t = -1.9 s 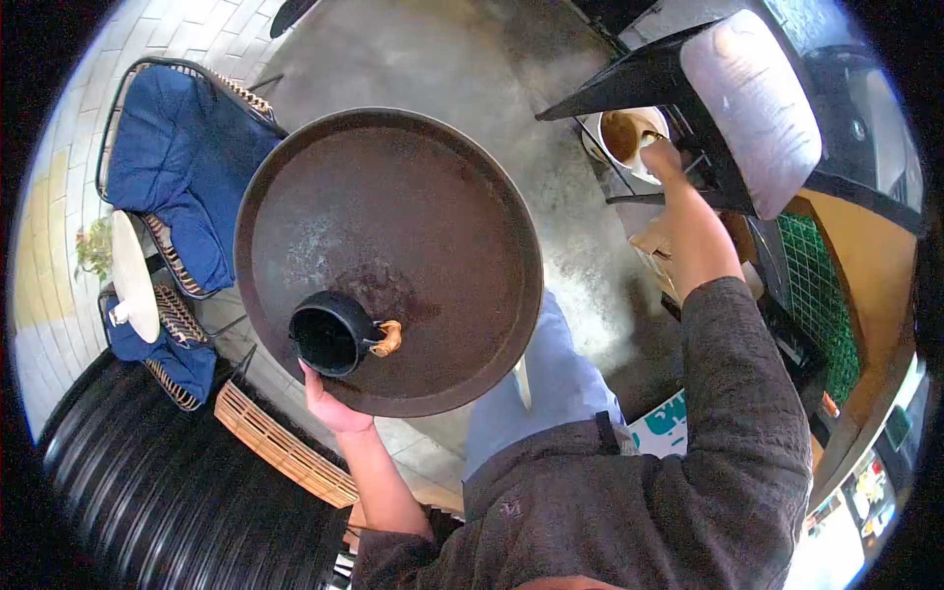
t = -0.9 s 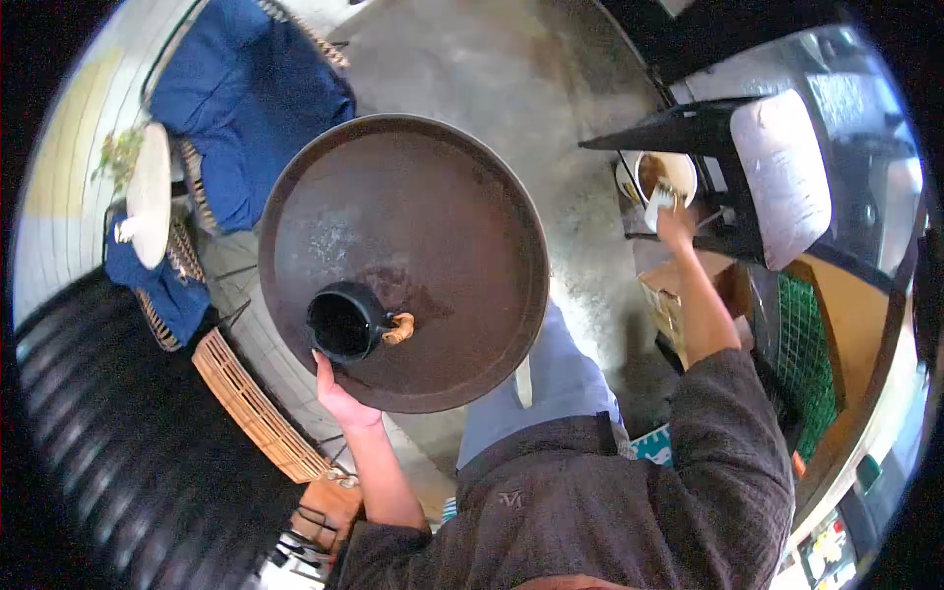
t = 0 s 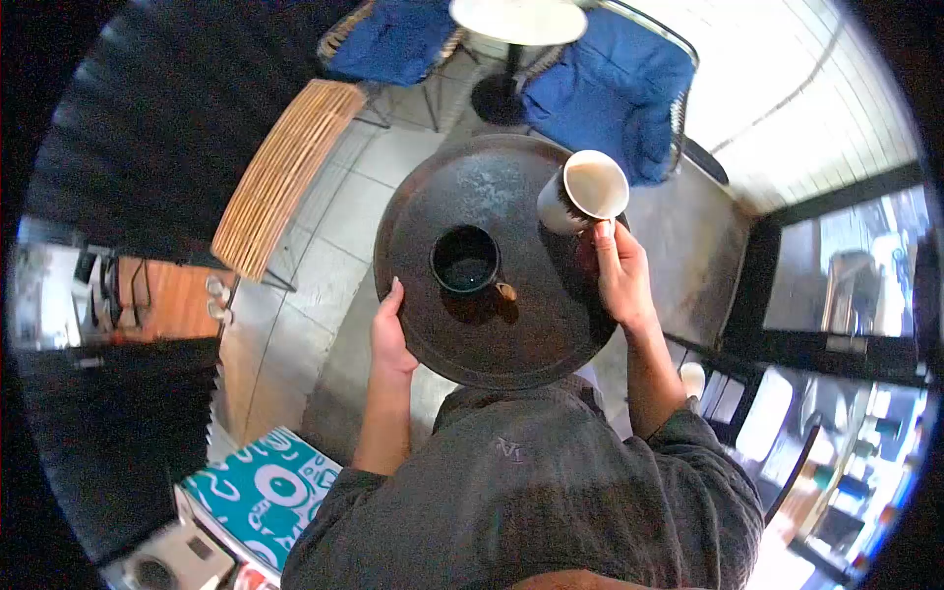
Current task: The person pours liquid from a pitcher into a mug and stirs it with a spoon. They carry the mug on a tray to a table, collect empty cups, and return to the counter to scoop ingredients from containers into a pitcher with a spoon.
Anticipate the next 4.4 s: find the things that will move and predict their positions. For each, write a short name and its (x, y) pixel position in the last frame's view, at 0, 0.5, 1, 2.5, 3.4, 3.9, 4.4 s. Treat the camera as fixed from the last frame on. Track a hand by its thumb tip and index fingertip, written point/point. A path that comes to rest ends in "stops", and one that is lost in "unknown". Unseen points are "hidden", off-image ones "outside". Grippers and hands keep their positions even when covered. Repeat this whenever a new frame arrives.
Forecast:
round dark brown serving tray: (499, 261) (395, 237) (333, 277) (121, 432) (118, 474) (124, 501) (142, 536)
black cup with gold handle: (465, 260) (363, 252) (313, 309) (125, 449) (122, 486) (129, 512) (146, 542)
tall white patterned mug with gold handle: (584, 192) (390, 163) (303, 212) (108, 412) (109, 464) (122, 502) (133, 531)
left hand: (395, 280)/(422, 267) (311, 304)/(329, 287) (296, 385)/(305, 362) (132, 481)/(139, 480) (131, 501)/(137, 505) (134, 515)/(143, 522) (150, 549)/(160, 555)
right hand: (598, 227)/(588, 242) (417, 182)/(432, 190) (317, 121)/(320, 135) (100, 379)/(106, 377) (100, 449)/(105, 450) (113, 495)/(119, 498) (126, 523)/(130, 524)

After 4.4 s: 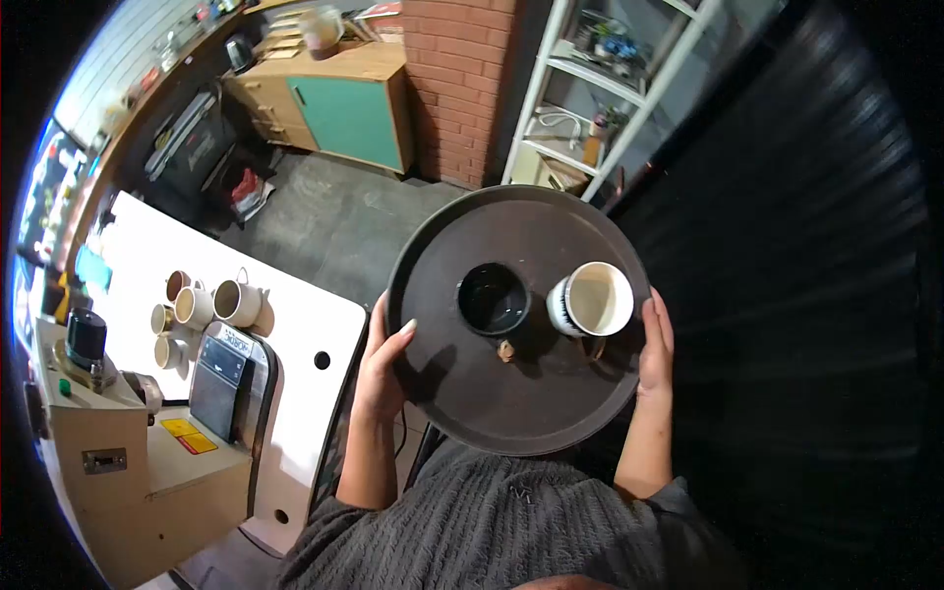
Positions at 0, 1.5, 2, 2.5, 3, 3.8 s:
round dark brown serving tray: (518, 319) (287, 94) (216, 116) (177, 153) (148, 228) (148, 263)
black cup with gold handle: (493, 299) (262, 93) (196, 120) (162, 157) (137, 235) (137, 269)
tall white patterned mug with gold handle: (592, 301) (292, 49) (210, 83) (162, 129) (129, 207) (127, 262)
left hand: (409, 326)/(402, 288) (234, 118)/(227, 129) (185, 139)/(181, 152) (165, 164)/(160, 181) (142, 243)/(143, 259) (162, 265)/(160, 279)
right hand: (650, 300)/(641, 280) (327, 32)/(323, 41) (229, 66)/(224, 76) (164, 121)/(162, 132) (130, 196)/(131, 204) (121, 245)/(118, 254)

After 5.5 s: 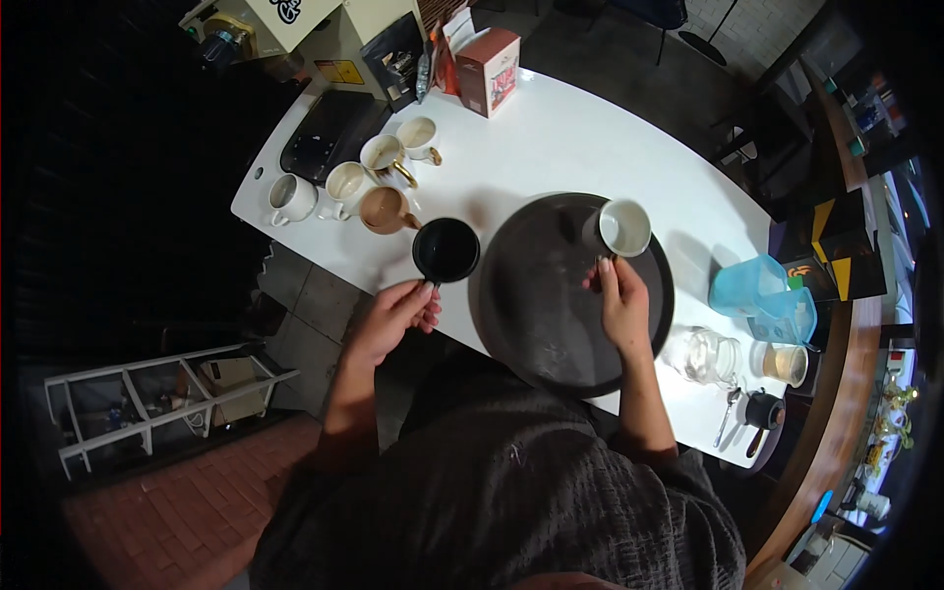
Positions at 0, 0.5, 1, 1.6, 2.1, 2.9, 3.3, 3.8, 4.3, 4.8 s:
black cup with gold handle: (445, 249) (344, 256) (330, 251) (318, 249) (304, 247) (305, 265) (304, 257) (303, 249) (308, 237) (313, 221)
tall white patterned mug with gold handle: (618, 230) (477, 130) (471, 124) stops
small white cup with ornate gold handle: (417, 137) (417, 137) (417, 137) (417, 137) (413, 125) (409, 108) stops
white mug with gold rim and handle: (383, 156) (383, 156) (383, 156) (383, 156) (383, 156) (383, 156) (383, 154) (372, 135) stops
left hand: (425, 286)/(436, 299) (331, 288)/(341, 298) (320, 282)/(332, 291) (306, 280)/(319, 287) (294, 277)/(306, 284) (298, 295)/(312, 302) unknown
right hand: (604, 261)/(593, 273) (473, 151)/(471, 163) (462, 143)/(462, 153) (426, 167)/(440, 159) (420, 146)/(429, 149) (412, 139)/(420, 141) (394, 169)/(406, 158) (379, 147)/(392, 146) (382, 155)/(404, 152) (322, 202)/(348, 159)

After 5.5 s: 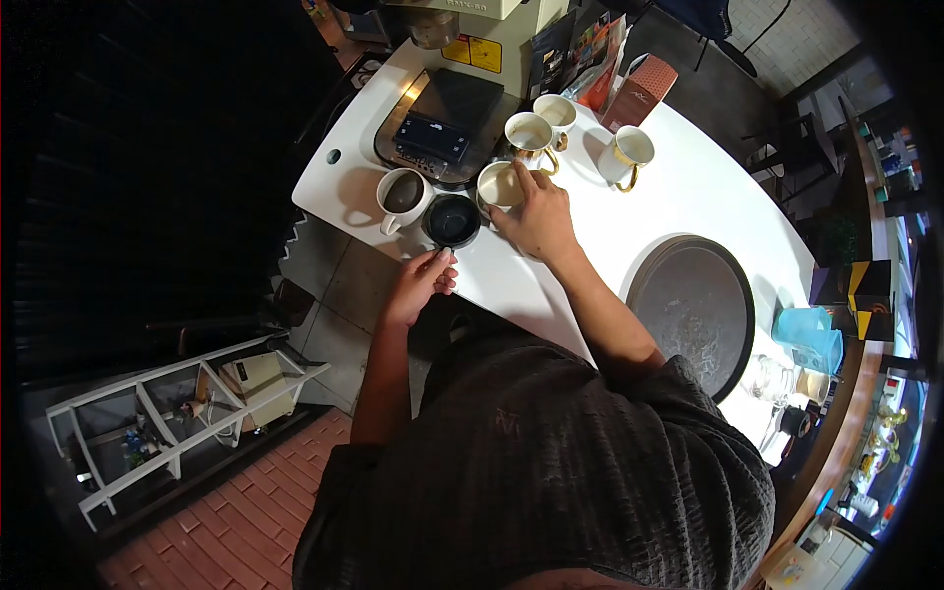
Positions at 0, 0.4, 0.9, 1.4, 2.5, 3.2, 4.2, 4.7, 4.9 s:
round dark brown serving tray: (689, 320) (689, 320) (689, 320) (689, 320) (689, 320) (700, 334) (407, 570) (387, 559) (381, 554)
tall white patterned mug with gold handle: (627, 152) (627, 152) (627, 153) (608, 131) (600, 123) stops
left hand: (445, 253)/(454, 263) (447, 246)/(456, 256) (447, 244)/(458, 252) (449, 249)/(450, 249) (554, 285)/(553, 292) (638, 339)/(624, 315) outside outside/(420, 588) (417, 589)/(417, 583)
right hand: (496, 210)/(521, 162) (518, 199)/(541, 172) (634, 173)/(655, 165) (611, 156)/(630, 142) (723, 302)/(734, 304) (757, 349)/(769, 341) (393, 558)/(383, 547) (343, 543)/(332, 535) (338, 540)/(328, 531)

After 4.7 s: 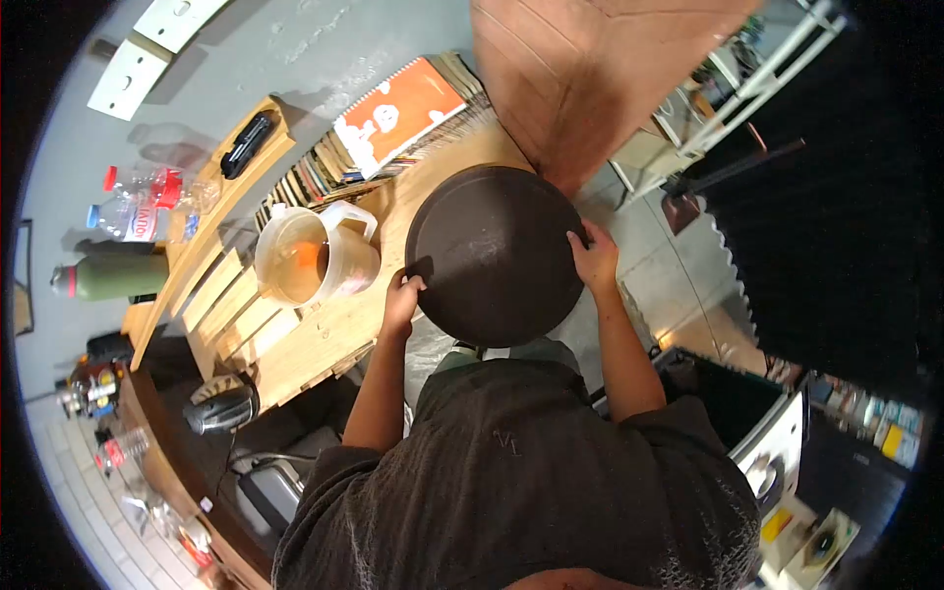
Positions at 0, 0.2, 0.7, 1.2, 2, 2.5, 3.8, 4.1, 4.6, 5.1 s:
round dark brown serving tray: (496, 255) (491, 236) (477, 220) (474, 215) (478, 222) (478, 222) hidden hidden hidden hidden
left hand: (421, 283)/(420, 270) (419, 263)/(419, 257) (411, 252)/(415, 251) (416, 250)/(411, 242) (475, 307)/(484, 299) (597, 457)/(586, 460) (620, 585)/(626, 580) outside/(618, 588) outside outside
right hand: (573, 234)/(584, 222) (559, 209)/(569, 196) (537, 195)/(548, 171) (530, 190)/(548, 173) (643, 383)/(647, 380) (602, 571)/(604, 570) outside outside outside outside

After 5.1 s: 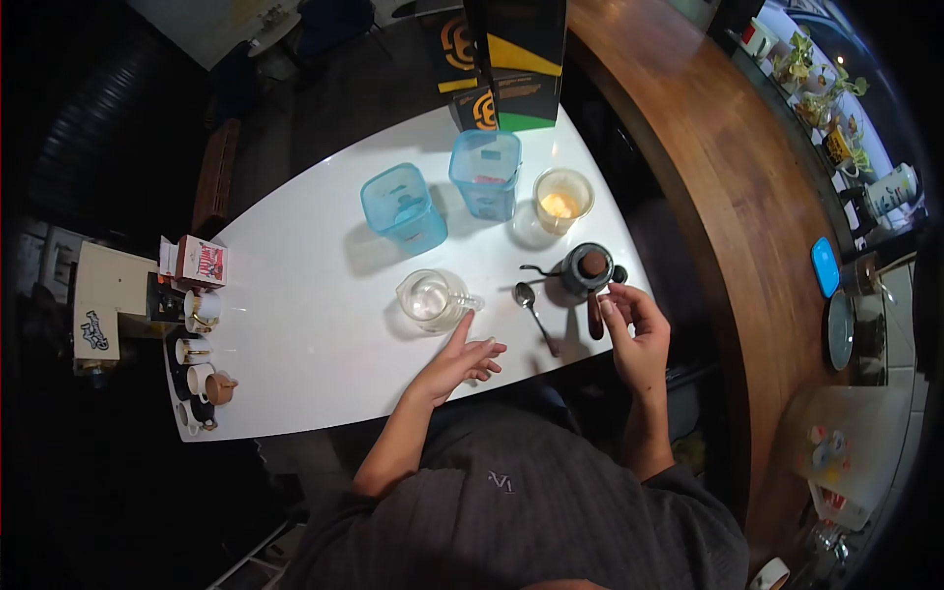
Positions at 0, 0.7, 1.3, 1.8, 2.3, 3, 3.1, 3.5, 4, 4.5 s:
clear glass pitcher: (431, 299) (431, 300) (405, 326) (398, 327) (371, 316) (355, 311) (365, 309) (398, 303) (382, 310) (392, 312)
long metal spoon: (506, 183) (506, 183) (501, 169) (483, 163) (477, 170) (505, 157) (510, 151) (488, 169) (489, 167) (517, 154)
left hand: (488, 344)/(472, 317) (456, 312)/(478, 317) (409, 368)/(426, 383) (394, 369)/(411, 383) (358, 355)/(371, 371) (343, 346)/(358, 362) (352, 343)/(366, 359) (376, 338)/(388, 356) (367, 343)/(382, 357) (373, 345)/(387, 362)
right hand: (606, 305)/(610, 288) (585, 260)/(587, 244) (495, 171)/(515, 158) (474, 163)/(492, 164) (479, 151)/(495, 161) (553, 131)/(548, 149) (567, 128)/(558, 144) (500, 145)/(512, 153) (507, 142)/(513, 159) (574, 133)/(564, 145)

